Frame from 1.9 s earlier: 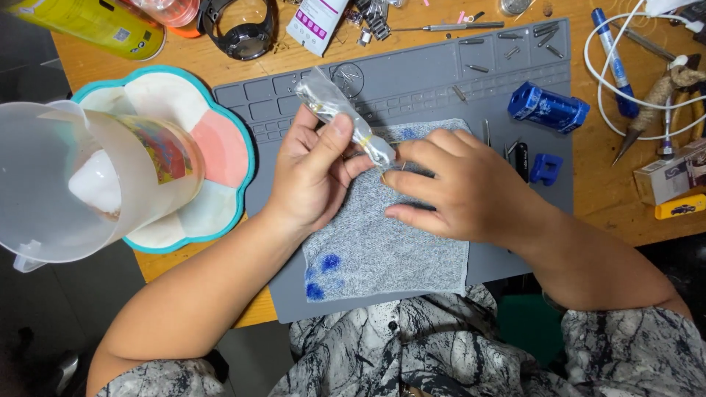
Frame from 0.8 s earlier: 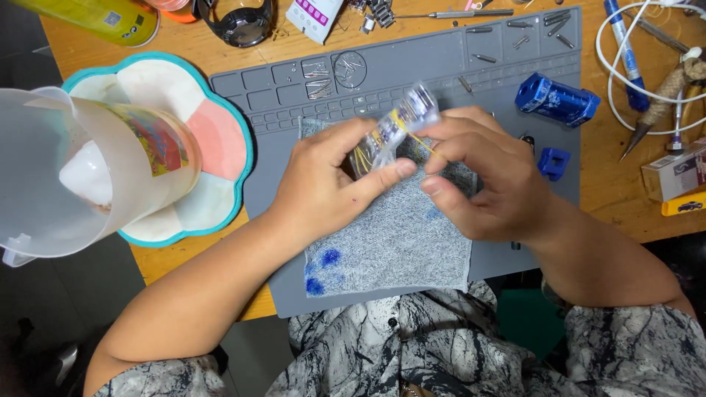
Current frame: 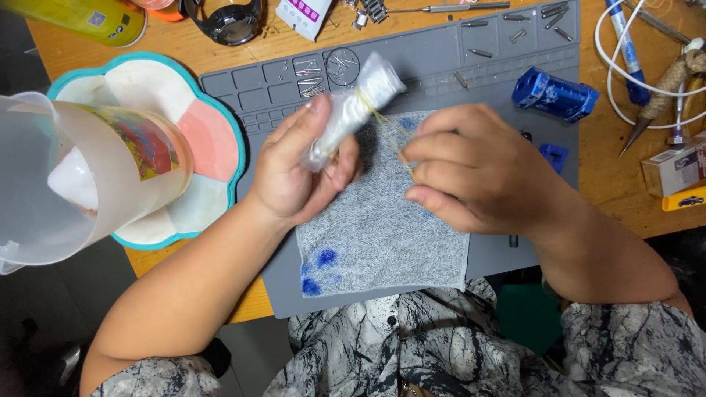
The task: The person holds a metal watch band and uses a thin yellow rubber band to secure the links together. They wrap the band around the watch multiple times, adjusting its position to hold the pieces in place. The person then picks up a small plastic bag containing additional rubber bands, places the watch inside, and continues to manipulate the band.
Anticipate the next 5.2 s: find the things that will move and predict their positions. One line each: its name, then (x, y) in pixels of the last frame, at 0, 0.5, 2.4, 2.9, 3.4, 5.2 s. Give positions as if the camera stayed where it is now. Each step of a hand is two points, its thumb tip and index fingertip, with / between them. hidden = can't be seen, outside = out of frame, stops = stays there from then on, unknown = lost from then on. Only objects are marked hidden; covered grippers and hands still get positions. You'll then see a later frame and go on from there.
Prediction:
clear plastic bag: (353, 110) (380, 139) (374, 102) (443, 109) (417, 129) hidden
metal link-band watch: (351, 115) (375, 143) (359, 113) (390, 139) (357, 127) (464, 206)
thin yellow rubber band: (388, 132) (428, 133) hidden hidden hidden hidden
thin yellow rubber band: hidden hidden hidden (414, 123) (401, 138) (494, 202)
thin yellow rubber band: hidden hidden hidden (387, 145) (364, 130) (471, 206)
left hand: (323, 105)/(350, 118) (358, 127)/(385, 134) (369, 144)/(355, 92) (385, 172)/(388, 131) (320, 139)/(339, 92) unknown
right hand: (406, 191)/(423, 180) (449, 122)/(468, 122) (473, 94)/(510, 53) (533, 42)/(536, 48) (522, 129)/(510, 129) (473, 211)/(483, 164)

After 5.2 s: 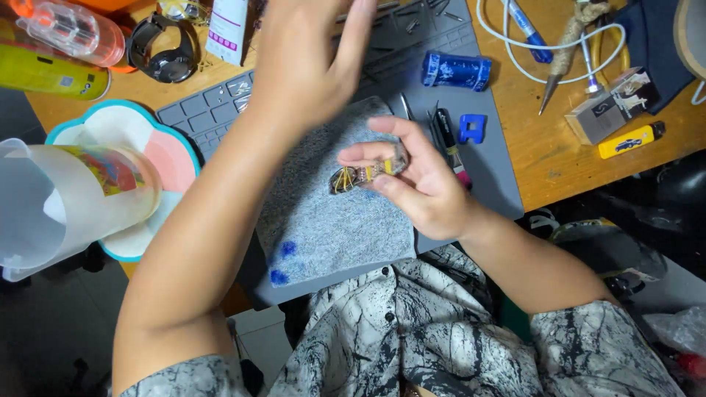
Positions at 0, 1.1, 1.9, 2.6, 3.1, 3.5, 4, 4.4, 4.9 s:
metal link-band watch: (364, 174) (301, 118) (315, 137) (320, 167) (303, 162) (287, 158) (266, 152) (305, 144) (281, 141)
thin yellow rubber band: (388, 167) (309, 112) (318, 123) hidden hidden hidden (268, 146) (308, 147) (292, 144)
thin yellow rubber band: (370, 173) (280, 141) (312, 146) hidden hidden hidden hidden hidden hidden
right hand: (375, 178)/(368, 135) (324, 120)/(333, 107) (325, 126)/(332, 123) unknown

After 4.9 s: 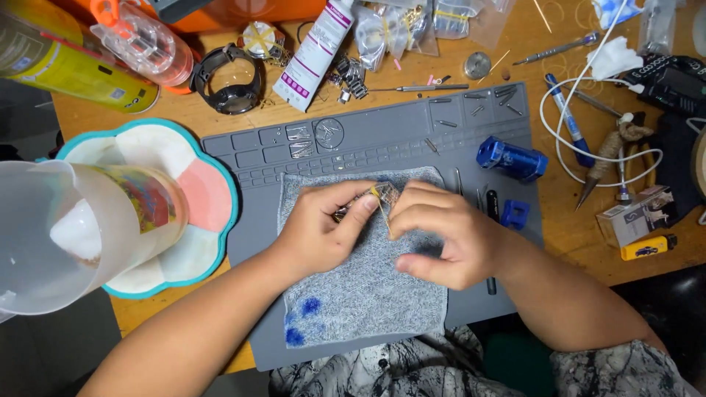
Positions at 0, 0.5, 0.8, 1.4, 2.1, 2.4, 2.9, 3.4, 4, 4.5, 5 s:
metal link-band watch: (366, 198) (370, 199) (375, 207) (379, 213) (361, 186) (362, 178) (371, 201) (365, 194) (358, 189) (361, 179) (369, 199)
thin yellow rubber band: (382, 206) (389, 209) (389, 199) (400, 200) (387, 199) (390, 191) (381, 206) (383, 206) (382, 212) (389, 193) (374, 199)
left hand: (375, 197)/(390, 190) (361, 202)/(380, 208) (378, 212)/(387, 201) (382, 215)/(390, 210) (359, 184)/(371, 197) (353, 179)/(367, 196) (368, 194)/(378, 213) (362, 189)/(372, 206) (350, 191)/(366, 214) (353, 177)/(366, 194) (365, 194)/(372, 211)
right hand: (395, 260)/(390, 244) (431, 220)/(432, 234) (421, 234)/(394, 190) (436, 203)/(404, 167) (425, 239)/(424, 245) (417, 257)/(390, 211) (394, 212)/(390, 213) (406, 234)/(394, 248) (397, 243)/(397, 245) (407, 223)/(409, 228) (396, 212)/(388, 196)

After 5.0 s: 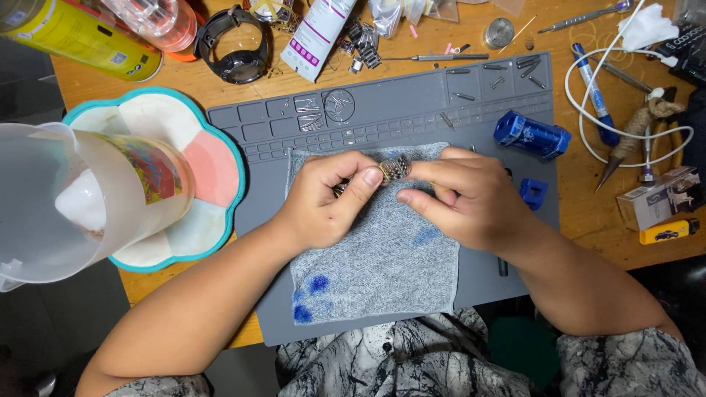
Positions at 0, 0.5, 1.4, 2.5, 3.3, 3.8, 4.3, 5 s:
metal link-band watch: (382, 172) (384, 165) (382, 141) (395, 173) (406, 173) (378, 196) (395, 207) (376, 152)
thin yellow rubber band: (386, 173) (413, 167) hidden hidden hidden hidden hidden hidden
thin yellow rubber band: hidden hidden (384, 155) (396, 179) (396, 183) (411, 201) (412, 192) (395, 184)
left hand: (378, 167)/(384, 186) (379, 172)/(381, 171) (376, 173)/(391, 125) (392, 196)/(395, 140) (388, 183)/(405, 175) (402, 203)/(418, 179) (401, 214)/(418, 195) (366, 164)/(394, 156)
right hand: (409, 187)/(402, 170) (430, 195)/(426, 192) (469, 134)/(472, 100) (405, 178)/(408, 177) (420, 203)/(421, 210) (488, 183)/(401, 183) (467, 150)/(431, 191) (431, 185)/(428, 207)

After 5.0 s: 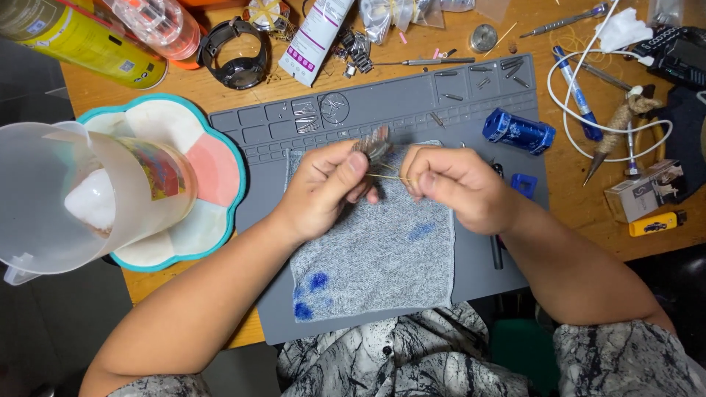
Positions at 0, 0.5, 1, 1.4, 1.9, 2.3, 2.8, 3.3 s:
metal link-band watch: (370, 149) (385, 155) (376, 155) (377, 154) (386, 160) (377, 166) (393, 185) (380, 182)
thin yellow rubber band: (388, 176) (376, 164) (375, 155) (376, 154) (385, 156) (412, 151) (413, 175) (399, 176)
left hand: (360, 159)/(387, 153) (378, 176)/(397, 144) (358, 157)/(386, 144) (359, 158)/(386, 143) (375, 169)/(385, 158) (388, 178)/(379, 173) (393, 201)/(399, 192) (368, 160)/(390, 175)
right hand: (421, 176)/(420, 199) (417, 213)/(383, 167) (425, 214)/(393, 153) (487, 217)/(400, 144) (484, 178)/(397, 141) (478, 172)/(401, 141) (490, 192)/(404, 169) (470, 171)/(406, 177)

